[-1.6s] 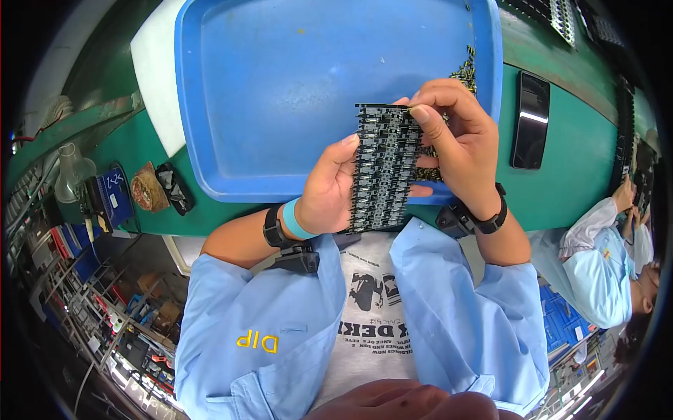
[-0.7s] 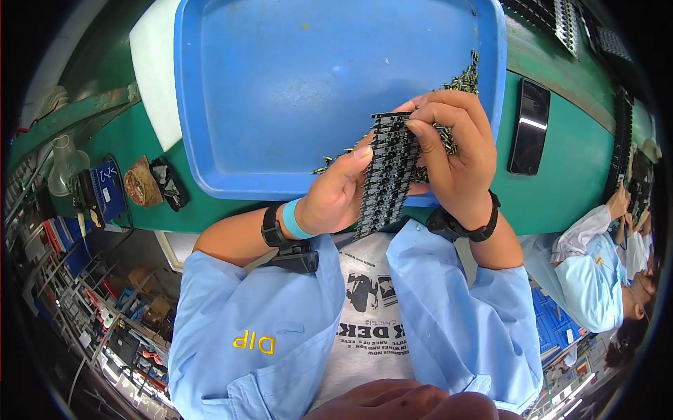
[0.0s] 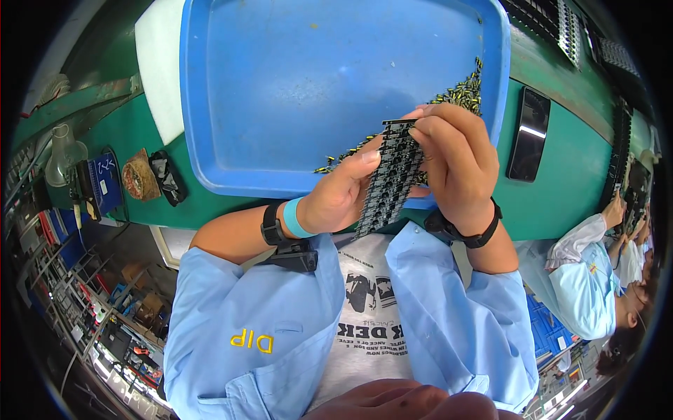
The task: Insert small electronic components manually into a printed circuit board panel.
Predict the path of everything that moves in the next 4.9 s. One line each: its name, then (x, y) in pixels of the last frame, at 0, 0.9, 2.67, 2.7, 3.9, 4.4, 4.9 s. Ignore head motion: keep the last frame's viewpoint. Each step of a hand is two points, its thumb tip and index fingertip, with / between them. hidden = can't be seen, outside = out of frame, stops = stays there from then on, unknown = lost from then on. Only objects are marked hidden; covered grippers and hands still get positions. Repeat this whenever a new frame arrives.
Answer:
black circuit board panel: (392, 174) (387, 174) (378, 160) (378, 160) (391, 169) stops
small black and yellow capacitor: (411, 126) (398, 126) (386, 103) (386, 103) (405, 115) stops
small black and yellow capacitor: hidden hidden (436, 117) (435, 116) (407, 125) (407, 126) (401, 129)
left hand: (376, 146)/(415, 119) (362, 135)/(416, 124) (341, 116)/(408, 110) (341, 116)/(408, 110) (362, 134)/(419, 135) (363, 133)/(420, 136) (357, 134)/(411, 132)
right hand: (416, 128)/(424, 121) (420, 126)/(422, 111) (441, 127)/(436, 113) (441, 128)/(436, 114) (418, 134)/(413, 122) (419, 134)/(415, 122) (418, 148)/(408, 130)

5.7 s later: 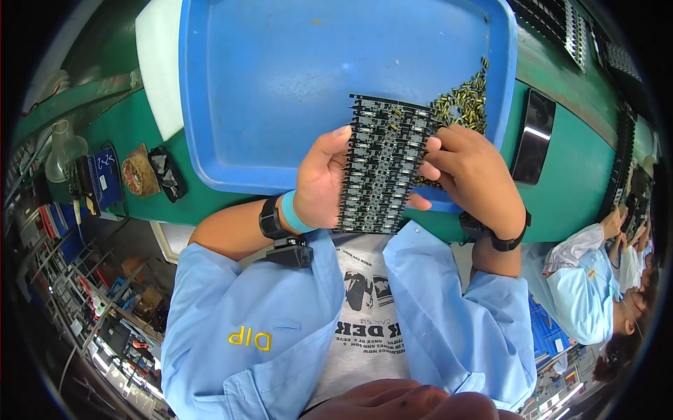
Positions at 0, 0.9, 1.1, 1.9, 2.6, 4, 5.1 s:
small black and yellow capacitor: (396, 111) (386, 103) (386, 101) (386, 98) (398, 104) (405, 110) (385, 95)
small black and yellow capacitor: (393, 125) (385, 116) (384, 113) (385, 113) (395, 118) (401, 123) (384, 110)
small black and yellow capacitor: hidden (430, 136) (428, 137) (436, 119) (419, 134) (397, 138) (383, 125)
left hand: (347, 122)/(422, 126) (339, 113)/(415, 115) (339, 112)/(414, 114) (339, 111)/(413, 114) (346, 119)/(411, 117) (356, 129)/(407, 128) (342, 111)/(413, 108)
right hand: (435, 173)/(442, 167) (438, 142)/(436, 131) (445, 137)/(444, 128) (446, 129)/(440, 113) (424, 141)/(425, 127) (415, 177)/(404, 136) (422, 168)/(420, 159)

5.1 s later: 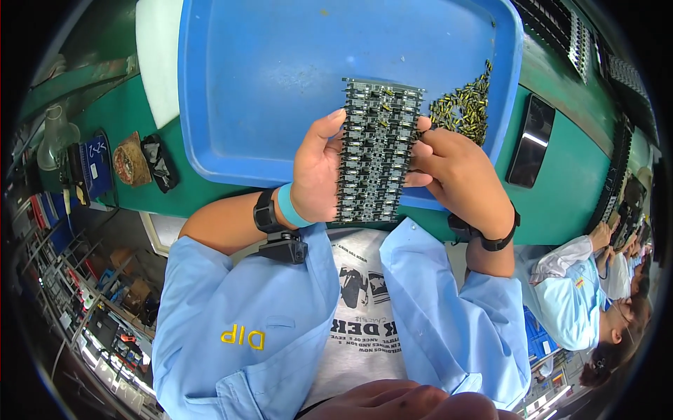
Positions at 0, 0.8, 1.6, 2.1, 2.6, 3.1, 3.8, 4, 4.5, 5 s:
small black and yellow capacitor: (387, 92) (383, 94) (389, 93) (401, 100) (408, 104) (403, 100) (398, 98) (392, 92) (390, 93) (380, 86)
small black and yellow capacitor: (385, 107) (382, 107) (387, 107) (398, 113) (404, 118) (400, 114) (395, 113) (390, 106) (387, 108) (379, 99)
small black and yellow capacitor: (383, 123) (380, 124) (384, 123) (394, 129) (399, 132) (394, 130) (391, 129) (387, 123) (384, 125) (377, 115)
small black and yellow capacitor: hidden (435, 126) (422, 130) (389, 146) (390, 151) (389, 148) (387, 145) (384, 140) (381, 141) (376, 132)
left hand: (342, 106)/(414, 107) (336, 104)/(412, 107) (343, 107)/(411, 110) (347, 117)/(399, 121) (346, 121)/(402, 124) (349, 116)/(407, 119) (349, 108)/(417, 115) (344, 102)/(421, 108) (338, 104)/(416, 115) (333, 99)/(410, 103)
right hand: (419, 168)/(417, 159) (445, 134)/(440, 122) (429, 136)/(432, 125) (395, 153)/(398, 145) (398, 154)/(398, 144) (397, 165)/(395, 152) (419, 165)/(427, 147) (437, 151)/(443, 137) (423, 170)/(425, 159) (441, 138)/(445, 130)

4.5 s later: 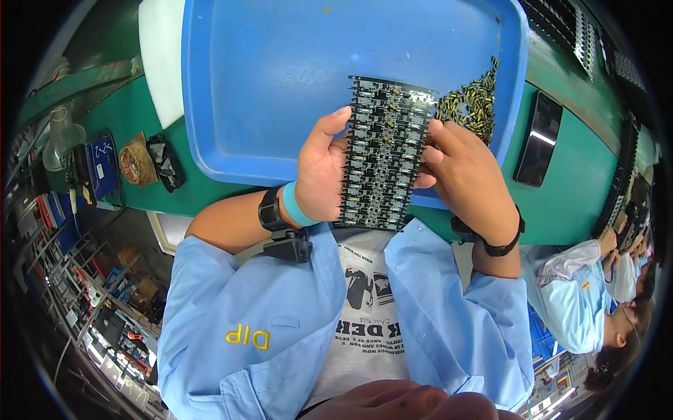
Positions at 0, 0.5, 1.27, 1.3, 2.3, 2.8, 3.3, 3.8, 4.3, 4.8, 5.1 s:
small black and yellow capacitor: (395, 91) (386, 85) (396, 89) (395, 89) (400, 92) (394, 85) (392, 81) stops
small black and yellow capacitor: (393, 107) (384, 98) (394, 102) (393, 102) (398, 105) (393, 100) (390, 96) stops
small black and yellow capacitor: (390, 124) (383, 114) (391, 117) (390, 117) (394, 120) (391, 116) (388, 114) stops
small black and yellow capacitor: (387, 141) (382, 131) (389, 133) (388, 133) (390, 135) (388, 132) (387, 131) (381, 126) stops
small black and yellow capacitor: hidden (445, 125) (397, 150) (394, 150) (387, 151) (389, 147) (385, 147) stops
left hand: (343, 103)/(423, 114) (338, 98)/(416, 102) (351, 105)/(416, 105) (351, 105)/(417, 106) (358, 109)/(421, 109) (350, 100)/(417, 102) (337, 95)/(418, 95) (337, 93)/(415, 96) (339, 96)/(411, 98) stops
right hand: (431, 169)/(432, 159) (448, 137)/(452, 129) (410, 154)/(417, 142) (408, 153)/(414, 142) (399, 159)/(402, 148) (404, 167)/(389, 146) (440, 145)/(437, 129) (435, 140)/(435, 135) (443, 134)/(441, 114) (440, 128)/(442, 113) (431, 135)/(434, 124)

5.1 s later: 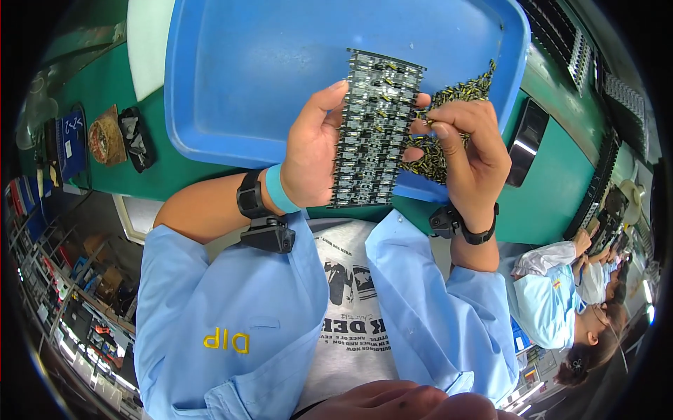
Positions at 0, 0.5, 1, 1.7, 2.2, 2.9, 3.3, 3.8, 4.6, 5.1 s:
black circuit board panel: (375, 128) (379, 127) (380, 128) (382, 122) (384, 122) (366, 117) (367, 113) (375, 122) (375, 123) (382, 119)
small black and yellow capacitor: (392, 66) (399, 67) (401, 71) (399, 62) (399, 60) (373, 46) (374, 41) (385, 56) (389, 58) (399, 60)
small black and yellow capacitor: (389, 81) (396, 82) (397, 85) (396, 77) (395, 76) (372, 61) (373, 57) (383, 69) (387, 72) (397, 73)
small black and yellow capacitor: (386, 97) (392, 98) (393, 100) (392, 93) (392, 92) (372, 77) (372, 72) (382, 84) (385, 87) (394, 89)
small black and yellow capacitor: (382, 113) (387, 114) (389, 115) (389, 110) (389, 110) (370, 94) (371, 89) (380, 101) (383, 103) (390, 105)
small black and yellow capacitor: (379, 129) (383, 130) (384, 130) (385, 126) (385, 126) (369, 110) (370, 105) (378, 117) (381, 120) (387, 122)
small black and yellow capacitor: (425, 121) (380, 144) (378, 146) (383, 142) (382, 142) (368, 127) (369, 122) (377, 134) (378, 136) (383, 137)
small black and yellow capacitor: hidden hidden hidden hidden hidden (441, 112) (437, 107) (442, 112) (442, 117) (387, 150)
left hand: (343, 77)/(412, 84) (348, 80)/(418, 91) (349, 82)/(418, 93) (348, 71)/(422, 82) (345, 69)/(425, 85) (326, 59)/(411, 67) (323, 54)/(407, 59) (336, 67)/(417, 78) (337, 66)/(411, 75) (352, 71)/(417, 80)
right hand: (429, 126)/(435, 115) (391, 152)/(390, 138) (388, 154)/(385, 140) (403, 158)/(393, 141) (418, 148)/(423, 146) (443, 121)/(443, 104) (447, 120)/(444, 102) (452, 118)/(452, 101) (449, 120)/(447, 109) (399, 155)/(400, 145)

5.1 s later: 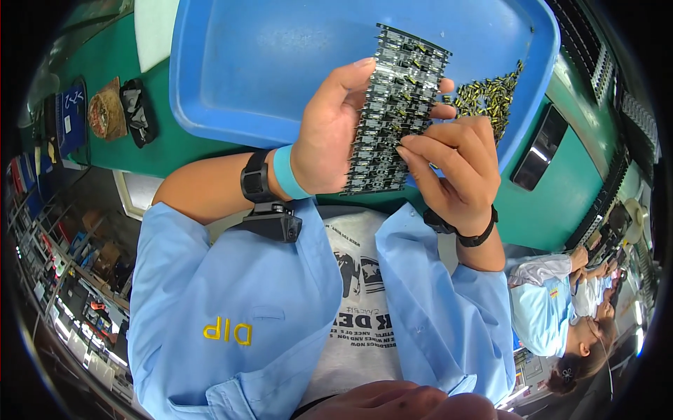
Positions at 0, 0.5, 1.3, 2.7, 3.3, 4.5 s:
right hand: (410, 150)/(413, 140) (400, 154)/(401, 145) (409, 163)/(403, 141) (409, 159)/(401, 143) (406, 155)/(403, 142) (456, 141)/(472, 128)

